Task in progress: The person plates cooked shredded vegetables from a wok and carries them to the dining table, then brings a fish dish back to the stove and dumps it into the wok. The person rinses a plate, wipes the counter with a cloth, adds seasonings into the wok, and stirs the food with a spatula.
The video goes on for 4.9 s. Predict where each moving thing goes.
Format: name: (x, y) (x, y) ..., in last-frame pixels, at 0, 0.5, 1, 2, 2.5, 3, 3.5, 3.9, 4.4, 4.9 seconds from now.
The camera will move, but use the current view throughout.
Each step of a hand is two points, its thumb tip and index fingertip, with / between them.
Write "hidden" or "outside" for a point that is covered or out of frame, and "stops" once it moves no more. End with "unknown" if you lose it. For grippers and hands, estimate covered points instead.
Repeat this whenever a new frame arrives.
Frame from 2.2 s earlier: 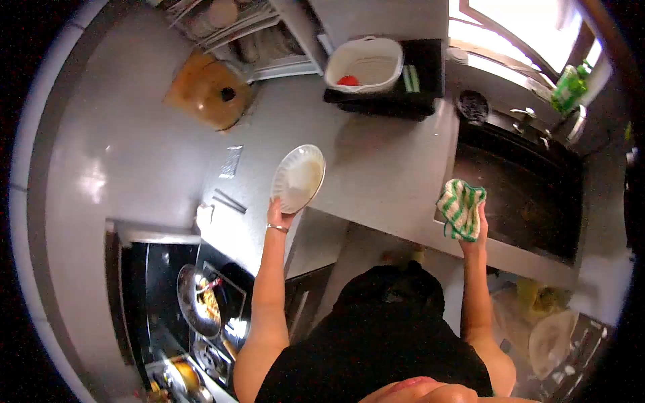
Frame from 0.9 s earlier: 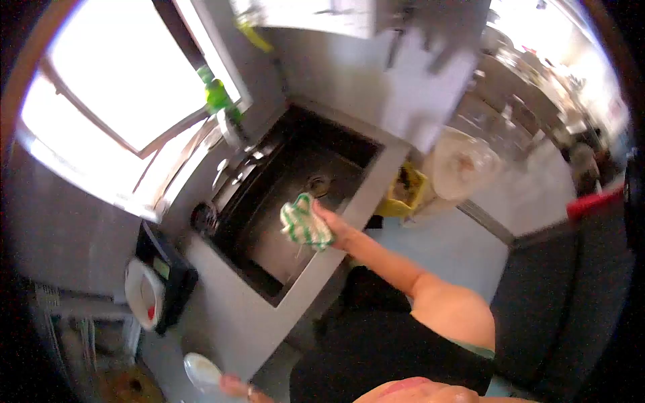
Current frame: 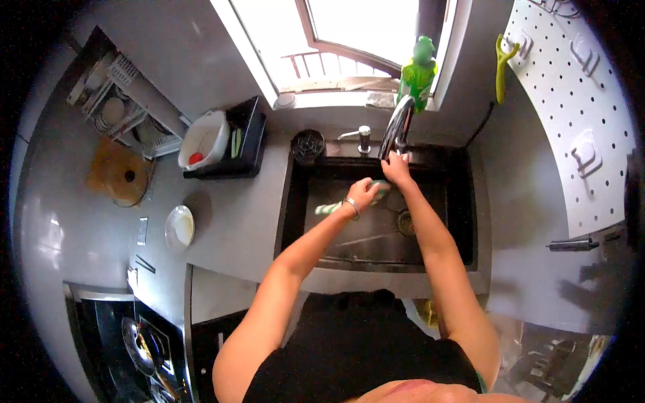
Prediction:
green and white striped cloth: (355, 198) (379, 202) (373, 207) (364, 200) (367, 203) (357, 205) (369, 215) (359, 186) (356, 209) (362, 213)
left hand: (379, 185)/(370, 189) (381, 188)/(382, 186) (363, 173)/(369, 179) (348, 187)/(354, 194) (367, 181)/(375, 189) (358, 189)/(357, 184) (373, 184)/(378, 192) (353, 164)/(368, 170) (350, 193)/(358, 201) (353, 198)/(367, 207)
right hand: (383, 161)/(386, 152) (376, 192)/(381, 183) (367, 176)/(370, 183) (358, 187)/(361, 185) (379, 187)/(382, 192) (362, 196)/(366, 193) (371, 182)/(373, 183) (367, 200)/(360, 200) (352, 189)/(361, 179) (364, 200)/(367, 192)

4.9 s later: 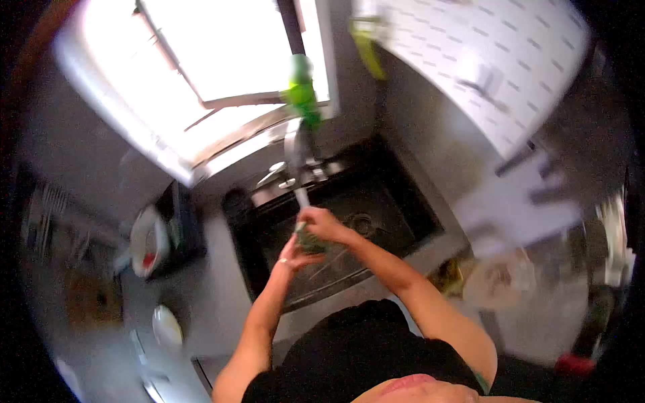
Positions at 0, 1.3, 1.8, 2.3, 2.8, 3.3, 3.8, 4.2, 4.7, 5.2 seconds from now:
green and white striped cloth: (309, 240) (298, 226) (298, 240) (300, 249) (308, 248) (306, 259) (286, 270) (195, 303) (192, 321) (198, 312)
left hand: (295, 231)/(312, 232) (289, 223)/(295, 216) (316, 243)/(314, 242) (295, 241)/(302, 246) (327, 245)/(325, 245) (310, 265)/(297, 264) (292, 267)/(285, 269) (196, 306)/(197, 301) (178, 318)/(185, 315) (166, 349)/(163, 349)
right hand: (304, 227)/(303, 219) (309, 203)/(296, 206) (293, 244)/(282, 236) (286, 231)/(271, 223) (287, 250)/(280, 245) (304, 252)/(301, 251) (291, 260)/(286, 259) (223, 316)/(218, 309) (187, 315)/(192, 304) (192, 298)/(188, 300)

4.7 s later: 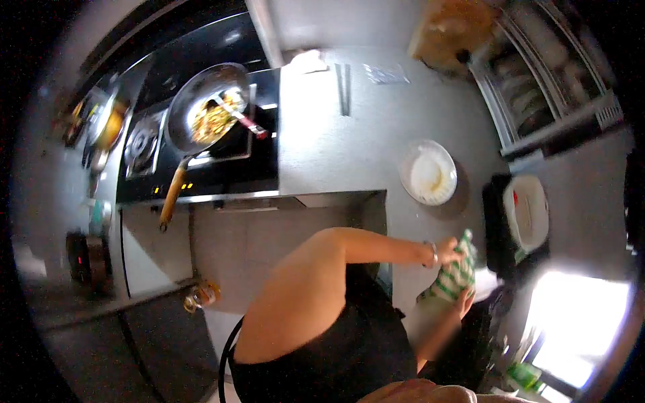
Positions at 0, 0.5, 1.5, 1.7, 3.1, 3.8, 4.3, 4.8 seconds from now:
white fluted plate: (429, 172) (429, 172) (475, 203) (477, 229) (430, 173) (304, 173) (304, 185) (357, 152)
green and white striped cloth: (453, 272) (464, 297) (505, 259) (517, 236) (464, 259) (376, 153) (349, 133) (462, 208)
left hand: (465, 258)/(458, 255) (404, 160)/(400, 146) (436, 216)/(441, 217) (445, 239)/(448, 237) (403, 184)/(404, 167) (281, 201)/(277, 184) (281, 211)/(277, 195) (337, 172)/(329, 156)
right hand: (470, 291)/(470, 283) (481, 305)/(478, 290) (504, 263)/(515, 246) (531, 240)/(526, 219) (479, 263)/(471, 251) (361, 170)/(361, 157) (335, 151)/(336, 139) (448, 207)/(459, 202)

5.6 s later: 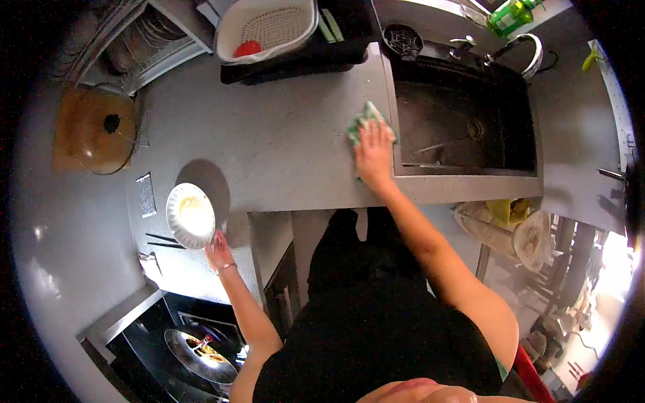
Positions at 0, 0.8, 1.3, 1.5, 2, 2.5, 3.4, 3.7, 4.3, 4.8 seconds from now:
green and white striped cloth: (369, 126) (508, 165) (519, 151) (498, 109) (476, 108) (490, 121) (475, 107) (478, 103) (485, 112) (476, 104)
left hand: (206, 241)/(208, 236) (404, 158)/(401, 147) (483, 158)/(479, 153) (488, 126)/(484, 133) (480, 109)/(483, 100) (491, 104)/(488, 100) (470, 101)/(473, 108) (475, 95)/(478, 100) (486, 98)/(488, 102) (481, 92)/(483, 99)
right hand: (364, 144)/(369, 128) (503, 175)/(506, 165) (522, 146)/(519, 144) (507, 126)/(503, 119) (485, 76)/(486, 68) (503, 105)/(488, 103) (483, 93)/(474, 90) (482, 91)/(478, 88) (498, 104)/(490, 96) (479, 69)/(472, 69)

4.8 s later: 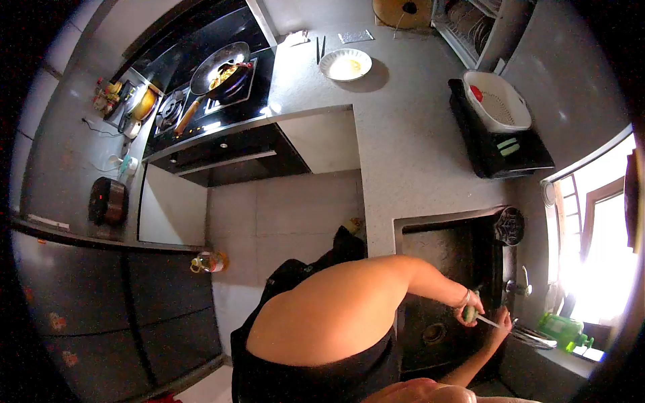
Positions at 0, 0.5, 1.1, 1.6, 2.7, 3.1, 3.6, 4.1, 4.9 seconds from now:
green and white striped cloth: (470, 311) (469, 316) (458, 295) (459, 311) (437, 309) (453, 271) (415, 265) (337, 142) (261, 123)
left hand: (483, 312)/(476, 318) (479, 317)/(476, 321) (458, 311)/(449, 312) (457, 327)/(452, 323) (442, 311)/(444, 298) (466, 260)/(463, 262) (429, 275)/(430, 256) (339, 156)/(341, 148) (269, 113)/(275, 114)
right hand: (504, 311)/(501, 306) (484, 310)/(492, 294) (469, 304)/(473, 286) (474, 298)/(483, 284) (439, 308)/(449, 299) (438, 311)/(452, 299) (419, 266)/(422, 259) (333, 169)/(340, 160) (254, 132)/(273, 123)

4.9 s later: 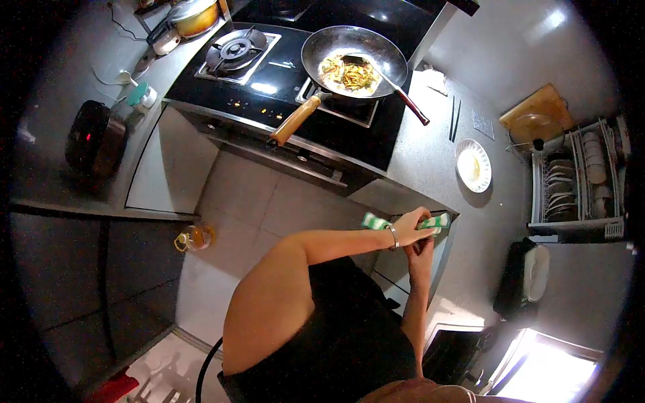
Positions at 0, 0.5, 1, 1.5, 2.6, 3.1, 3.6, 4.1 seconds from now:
white fluted plate: (473, 165) (473, 165) (473, 165) (473, 165) (473, 166) (488, 199) (466, 238) (445, 242)
green and white striped cloth: (411, 222) (421, 232) (353, 204) (317, 127) (448, 317) (467, 289) (465, 273) hidden
left hand: (432, 227)/(429, 222) (408, 198)/(401, 196) (349, 186)/(360, 193) (335, 139)/(325, 122) (460, 168)/(455, 164) (474, 203)/(477, 196) (447, 249)/(454, 229) (430, 251)/(440, 234)
right hand: (408, 239)/(421, 228) (438, 247)/(439, 236) (381, 233)/(376, 222) (407, 260)/(402, 255) (456, 314)/(455, 311) (475, 295)/(474, 282) (473, 268)/(473, 260) (445, 245)/(441, 236)

